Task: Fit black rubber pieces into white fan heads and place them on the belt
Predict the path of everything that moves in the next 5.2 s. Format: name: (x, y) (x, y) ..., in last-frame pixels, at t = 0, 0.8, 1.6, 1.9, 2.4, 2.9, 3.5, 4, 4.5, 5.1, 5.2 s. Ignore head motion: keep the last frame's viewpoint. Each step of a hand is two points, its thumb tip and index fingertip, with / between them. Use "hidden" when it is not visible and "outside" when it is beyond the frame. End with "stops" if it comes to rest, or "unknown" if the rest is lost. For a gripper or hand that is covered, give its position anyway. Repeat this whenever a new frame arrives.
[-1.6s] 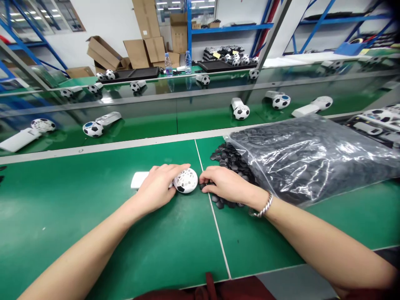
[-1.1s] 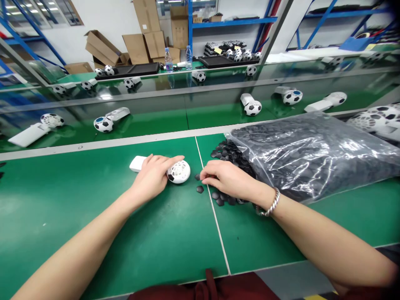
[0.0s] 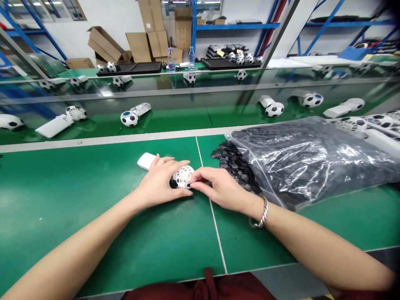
white soccer-ball handheld fan: (170, 171) (169, 171) (167, 166) (169, 166) (175, 168) (178, 170) (181, 172) (178, 165) (184, 169) (186, 170) (188, 170)
black rubber pentagon piece: (189, 185) (187, 185) (179, 178) (176, 181) (173, 186) (175, 190) hidden hidden hidden hidden hidden
black rubber pentagon piece: hidden hidden (198, 176) (196, 177) (192, 179) (187, 187) (189, 190) (185, 184) (176, 185) stops
black rubber pentagon piece: hidden hidden hidden hidden hidden hidden hidden (208, 157) (191, 180) (188, 183) (188, 184)
left hand: (191, 194)/(189, 163) (192, 189)/(189, 164) (184, 185)/(184, 162) (188, 186)/(186, 165) (179, 189)/(191, 171) (189, 191)/(193, 174) (187, 196)/(195, 178) (189, 193)/(184, 168) (185, 189)/(188, 168) (187, 186)/(191, 172) (187, 187)/(192, 174)
right hand: (193, 185)/(193, 187) (190, 184)/(193, 184) (200, 169)/(202, 170) (198, 180)/(196, 181) (195, 179)/(194, 180) (189, 188)/(193, 187) (216, 156)/(214, 154) (213, 161)/(206, 161) (194, 179)/(193, 181) (188, 184)/(193, 181) (187, 185)/(194, 178)

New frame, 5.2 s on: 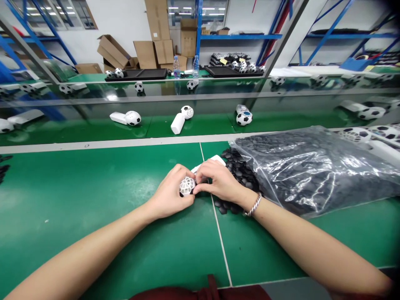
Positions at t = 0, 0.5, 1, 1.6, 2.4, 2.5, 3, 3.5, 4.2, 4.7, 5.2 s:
white soccer-ball handheld fan: (195, 178) (206, 180) (191, 111) (216, 109) stops
white soccer-ball handheld fan: (127, 118) (127, 118) (127, 118) (161, 115) (174, 169) (177, 176) (185, 184) (186, 184) (183, 184) (181, 175) (180, 175)
black rubber pentagon piece: (193, 191) (190, 190) (182, 126) hidden hidden hidden hidden hidden hidden hidden hidden
black rubber pentagon piece: hidden hidden hidden hidden hidden (212, 173) (210, 168) (198, 186) (192, 186) (184, 186) (183, 185)
left hand: (191, 194)/(197, 182) (191, 192)/(196, 182) (184, 130)/(179, 121) (159, 118)/(158, 113) (170, 180)/(174, 168) (176, 185)/(176, 178) (193, 191)/(193, 162) (199, 191)/(195, 159) (188, 187)/(191, 163) (175, 181)/(197, 167) (175, 181)/(197, 166)
right hand: (192, 192)/(199, 185) (189, 189)/(197, 181) (212, 175)/(214, 164) (227, 170)/(219, 172) (221, 172)/(217, 176) (219, 172)/(216, 175) (214, 168)/(211, 171) (201, 185)/(201, 186) (211, 165)/(211, 165) (211, 175)/(207, 172) (219, 184)/(220, 189)

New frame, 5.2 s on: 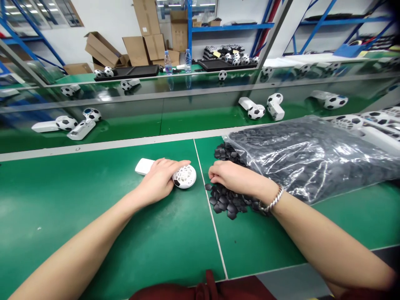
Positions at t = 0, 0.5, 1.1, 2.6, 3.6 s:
white soccer-ball handheld fan: (171, 173) (172, 172) (172, 172) (181, 170) (181, 169)
black rubber pentagon piece: hidden (200, 175) (190, 183) (177, 188) (177, 187)
left hand: (169, 179)/(190, 163) (169, 178)/(191, 164) (193, 193)/(190, 162) (185, 193)/(196, 173) (194, 192)/(196, 174)
right hand: (214, 179)/(214, 184) (203, 176)/(200, 177) (196, 182)/(195, 184) (199, 180)/(195, 181) (192, 185)/(195, 185)

